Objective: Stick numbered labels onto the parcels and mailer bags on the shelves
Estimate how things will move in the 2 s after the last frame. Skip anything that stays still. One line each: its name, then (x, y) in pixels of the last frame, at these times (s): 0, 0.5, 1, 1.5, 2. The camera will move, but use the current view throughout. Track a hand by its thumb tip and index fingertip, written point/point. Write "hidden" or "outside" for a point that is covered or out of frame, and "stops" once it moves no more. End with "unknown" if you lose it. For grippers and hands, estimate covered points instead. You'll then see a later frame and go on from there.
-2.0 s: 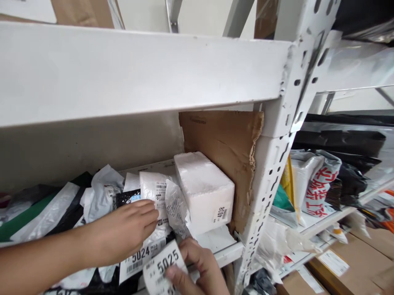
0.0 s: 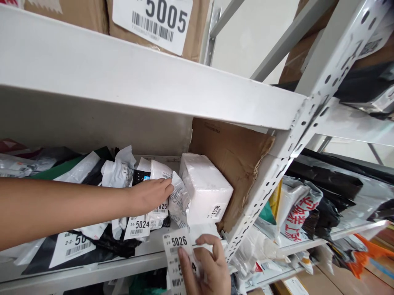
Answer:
strip of numbered labels: (178, 276) (167, 274) (174, 269) (162, 250) (163, 245)
white label 5026: (177, 244) (166, 237) (173, 231) (168, 228) (170, 223)
small crumpled white mailer bag: (179, 201) (177, 215) (181, 205) (183, 202) (185, 200)
left hand: (161, 195)/(165, 194) (165, 209)/(180, 209) (164, 206)/(170, 221) (173, 217)/(165, 216) (178, 214)/(166, 215)
right hand: (180, 248)/(184, 264) (173, 247)/(171, 254) (181, 231)/(174, 226) (175, 227)/(166, 230) (177, 222)/(170, 237)

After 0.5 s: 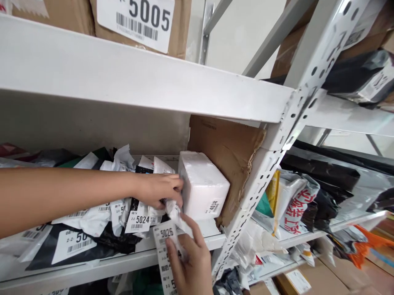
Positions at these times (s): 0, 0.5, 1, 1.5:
strip of numbered labels: (166, 270) (173, 264) (161, 247) (162, 242)
white label 5026: (165, 234) (172, 228) (167, 225) (168, 221)
small crumpled white mailer bag: (175, 213) (179, 202) (181, 199) (182, 198)
left hand: (164, 208)/(179, 207) (162, 205)/(169, 218) (171, 215)/(164, 214) (176, 212)/(164, 213)
right hand: (172, 244)/(171, 251) (179, 228)/(172, 223) (174, 224)/(165, 228) (176, 220)/(170, 235)

